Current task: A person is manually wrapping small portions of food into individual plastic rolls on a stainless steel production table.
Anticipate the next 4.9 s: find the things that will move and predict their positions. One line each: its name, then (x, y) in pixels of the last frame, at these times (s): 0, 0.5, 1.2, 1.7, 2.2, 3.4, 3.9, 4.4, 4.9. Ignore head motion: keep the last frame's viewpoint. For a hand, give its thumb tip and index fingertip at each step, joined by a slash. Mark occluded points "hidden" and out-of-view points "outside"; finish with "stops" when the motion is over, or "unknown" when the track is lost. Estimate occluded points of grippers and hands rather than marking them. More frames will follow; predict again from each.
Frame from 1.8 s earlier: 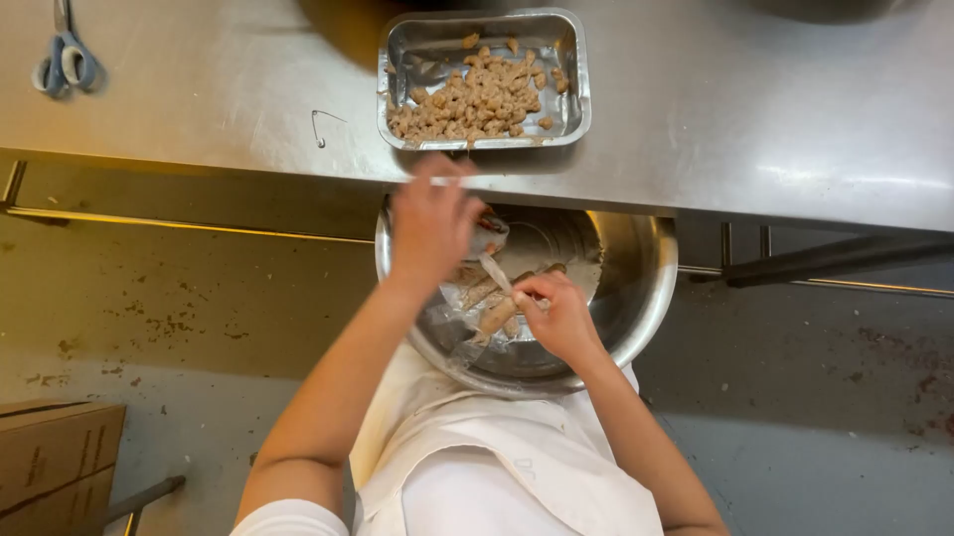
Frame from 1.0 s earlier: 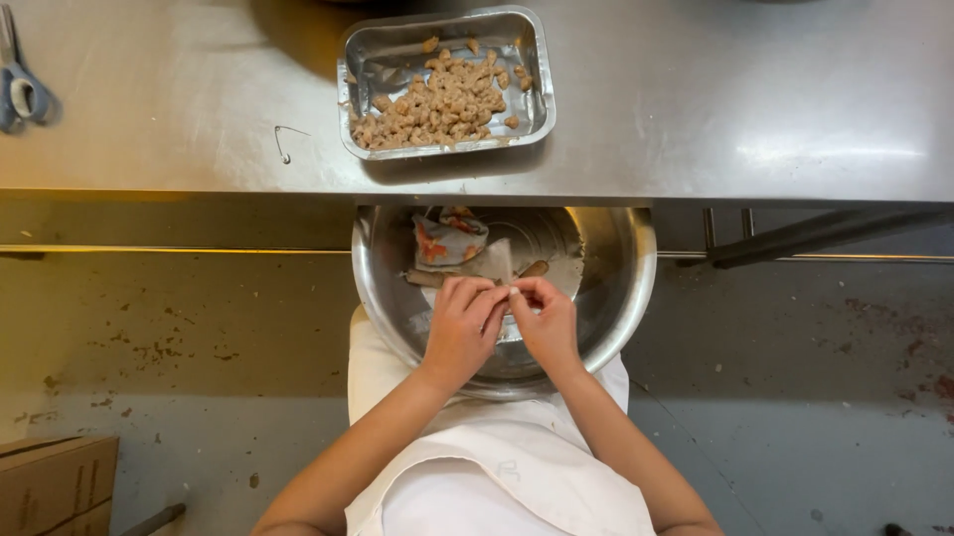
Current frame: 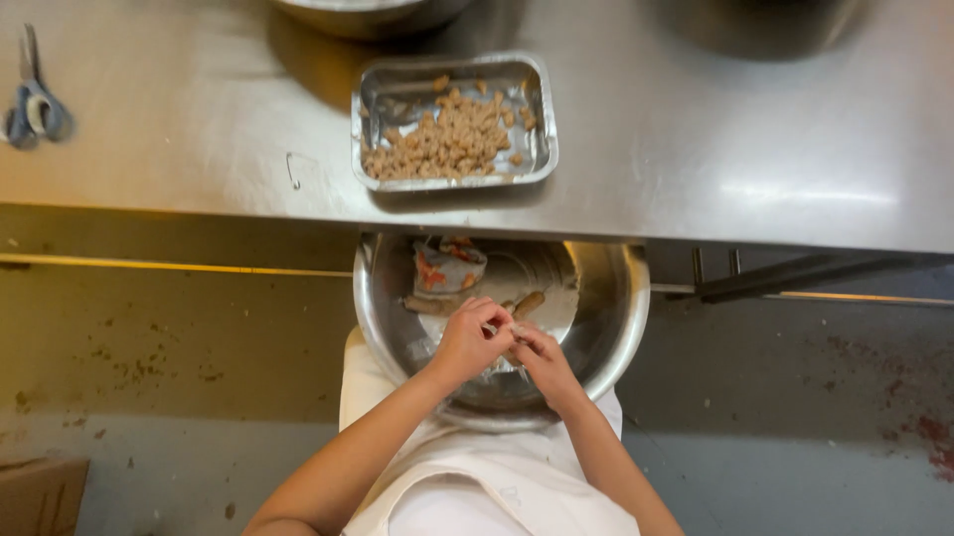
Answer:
white cloth with orange print: (447, 265) (530, 327) (459, 283) stops
small food roll in clear wrap: (510, 342) (537, 334) (504, 316) (481, 294) hidden hidden hidden hidden hidden
small food roll in clear wrap: hidden hidden hidden hidden (512, 331) (496, 375) (508, 353) (662, 373) (488, 300)
left hand: (510, 329)/(509, 327) (529, 333)/(531, 284) (522, 342)/(518, 292) (484, 306)/(493, 286) (488, 345)/(491, 323) (451, 257)/(463, 275) (500, 351)/(498, 342) (455, 177)/(453, 144) (501, 330)/(511, 334)
right hand: (506, 343)/(502, 343) (539, 322)/(533, 326) (535, 311)/(522, 303) (513, 355)/(504, 336) (536, 312)/(549, 326) (500, 346)/(486, 348) (516, 345)/(511, 358) (667, 343)/(646, 359) (522, 289)/(513, 293)

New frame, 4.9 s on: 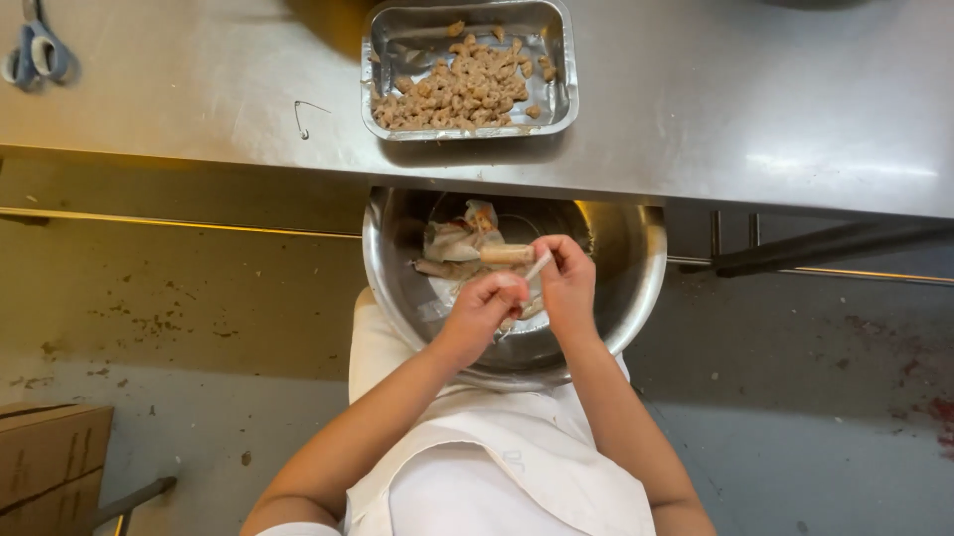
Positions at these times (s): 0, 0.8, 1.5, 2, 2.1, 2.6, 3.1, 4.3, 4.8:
white cloth with orange print: (462, 232) (462, 232) (462, 232) (555, 286) (537, 287) (528, 265) (515, 249) stops
small food roll in clear wrap: (505, 255) (525, 287) (533, 316) (548, 317) (545, 316) (582, 310) hidden hidden hidden
left hand: (517, 284)/(528, 290) (519, 302)/(517, 299) (529, 264)/(532, 262) (547, 290)/(551, 253) (541, 285)/(547, 266) (528, 270)/(547, 228) unknown
right hand: (541, 245)/(532, 248) (527, 293)/(524, 279) (533, 295)/(523, 297) (550, 296)/(541, 293) (542, 300)/(533, 297) (586, 289)/(573, 287) (556, 302)/(544, 297) (512, 278)/(501, 277) (515, 304)/(504, 313)

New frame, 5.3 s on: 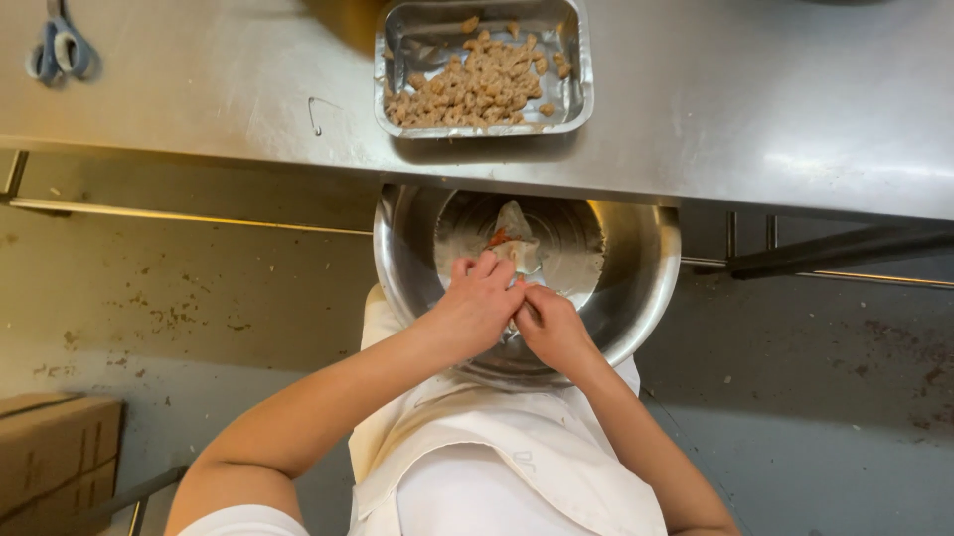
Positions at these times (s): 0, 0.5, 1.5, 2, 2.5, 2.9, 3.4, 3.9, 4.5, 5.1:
white cloth with orange print: (513, 238) (513, 238) (513, 238) (513, 238) (513, 238) (550, 269) (478, 233) (450, 235) stops
small food roll in clear wrap: (514, 313) (667, 303) (523, 291) (525, 319) (540, 331) (569, 287) (545, 257) hidden hidden hidden
left hand: (512, 307)/(511, 297) (469, 150)/(466, 96) (525, 291)/(526, 286) (522, 320)/(525, 312) (532, 283)/(534, 278) (554, 276)/(553, 250) (516, 255)/(498, 202) (464, 116)/(467, 52) (524, 242)/(552, 246) (497, 252)/(523, 235)
right hand: (522, 309)/(525, 318) (652, 287)/(637, 296) (529, 287)/(526, 282) (530, 317)/(531, 310) (545, 305)/(534, 305) (565, 279)/(557, 280) (557, 231)/(544, 228) (540, 321)/(536, 321) (534, 260)/(520, 264) (528, 276)/(517, 294)

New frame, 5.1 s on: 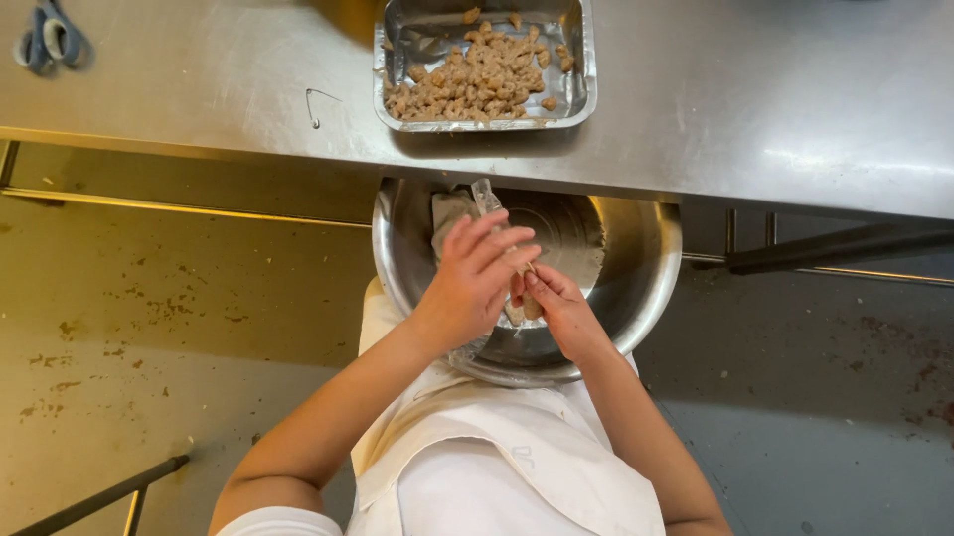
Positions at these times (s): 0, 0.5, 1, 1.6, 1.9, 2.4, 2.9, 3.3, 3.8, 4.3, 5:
white cloth with orange print: (452, 217) (452, 217) (452, 217) (452, 217) (452, 217) (452, 217) (452, 217) (452, 217) (452, 217) (452, 217) (523, 272)
small food roll in clear wrap: (531, 299) (513, 290) (523, 296) (497, 283) (503, 281) (519, 277) (517, 239) (516, 273) (515, 297) (524, 303) (541, 288)
left hand: (500, 252)/(526, 235) (512, 246)/(519, 278) (353, 128)/(344, 107) (408, 206)/(429, 199) (492, 256)/(513, 260) (324, 86)/(322, 76) (540, 268)/(548, 282) (520, 258)/(527, 245) (511, 287)/(505, 284) (515, 297)/(514, 295) (527, 272)/(521, 248)
right hand: (530, 275)/(518, 292) (512, 273)/(494, 259) (517, 288)/(510, 306) (523, 254)/(515, 248) (528, 250)/(523, 248) (533, 256)/(524, 254) (530, 245)/(533, 238) (527, 272)/(526, 262) (525, 287)/(532, 272) (527, 299)/(519, 291) (542, 265)/(537, 267)

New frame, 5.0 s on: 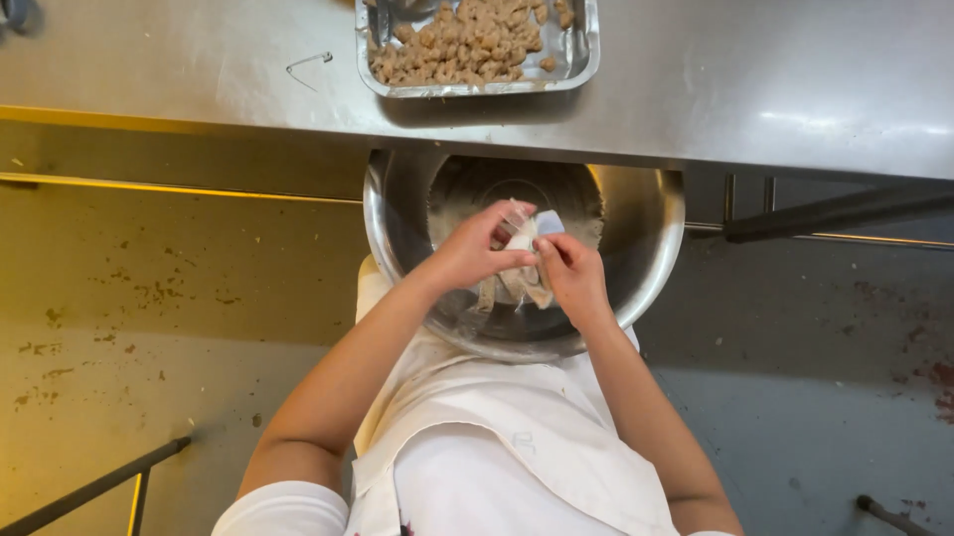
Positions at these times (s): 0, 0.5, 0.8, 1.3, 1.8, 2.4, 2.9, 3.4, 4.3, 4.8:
white cloth with orange print: (526, 253) (461, 212) (448, 195) stops
small food roll in clear wrap: (543, 268) (522, 252) hidden hidden hidden hidden hidden hidden hidden hidden
small food roll in clear wrap: hidden hidden (478, 260) (521, 251) (509, 291) (525, 283) (653, 287) (527, 243) (508, 256) (509, 287)
left hand: (528, 252)/(521, 228) (479, 218)/(470, 186) (451, 174)/(462, 137) (497, 275)/(494, 258) (484, 170)/(497, 200) (507, 267)/(518, 243) (447, 81)/(452, 95) (502, 238)/(488, 196) (501, 241)/(505, 240) (503, 276)/(505, 266)
right hand: (543, 244)/(537, 247) (530, 237)/(519, 231) (504, 263)/(493, 250) (543, 241)/(541, 243) (515, 251)/(503, 254) (518, 256)/(509, 269) (650, 265)/(628, 272) (521, 237)/(520, 238) (515, 241)/(508, 235) (513, 274)/(516, 269)

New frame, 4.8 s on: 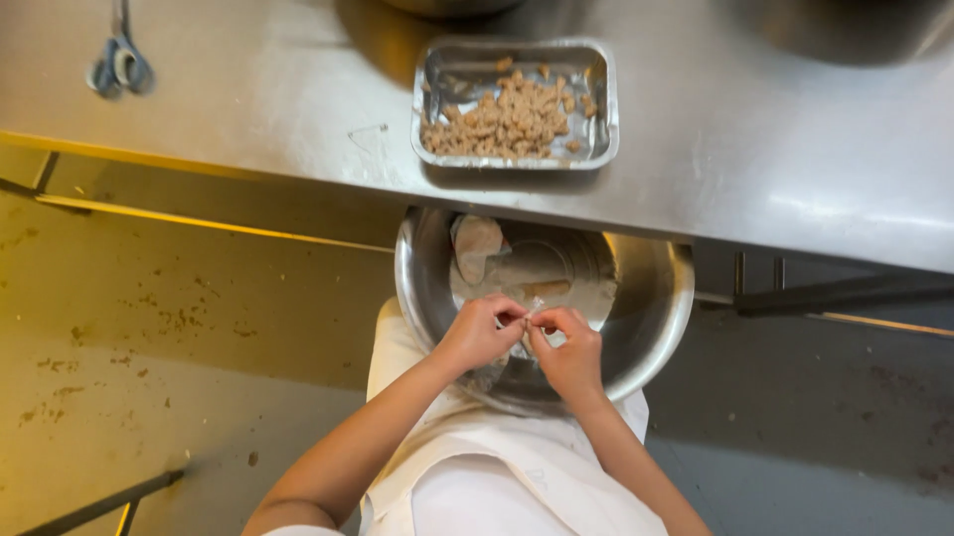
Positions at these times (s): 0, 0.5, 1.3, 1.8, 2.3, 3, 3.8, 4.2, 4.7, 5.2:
white cloth with orange print: (477, 247) (495, 247) (542, 269) (532, 293) (488, 249) stops
small food roll in clear wrap: (528, 335) (544, 328) (521, 309) (518, 314) (509, 288) hidden hidden hidden hidden hidden
small food roll in clear wrap: (546, 289) (546, 289) (546, 289) (546, 289) (541, 294) (535, 301) (539, 300) (633, 320) (543, 305) (536, 292)
left hand: (523, 324)/(525, 315) (502, 250)/(507, 241) (518, 285)/(518, 266) (522, 283)/(525, 289) (510, 298)/(517, 270) (550, 257)/(554, 241) (527, 287)/(542, 267) (515, 223)/(512, 220) (558, 291)/(565, 287) (539, 276)/(543, 262)
right hand: (532, 323)/(535, 318) (552, 296)/(542, 295) (516, 295)/(513, 303) (520, 302)/(514, 308) (541, 281)/(535, 269) (552, 252)/(543, 252) (537, 282)/(529, 291) (615, 306)/(607, 320) (558, 284)/(554, 288) (545, 284)/(545, 275)

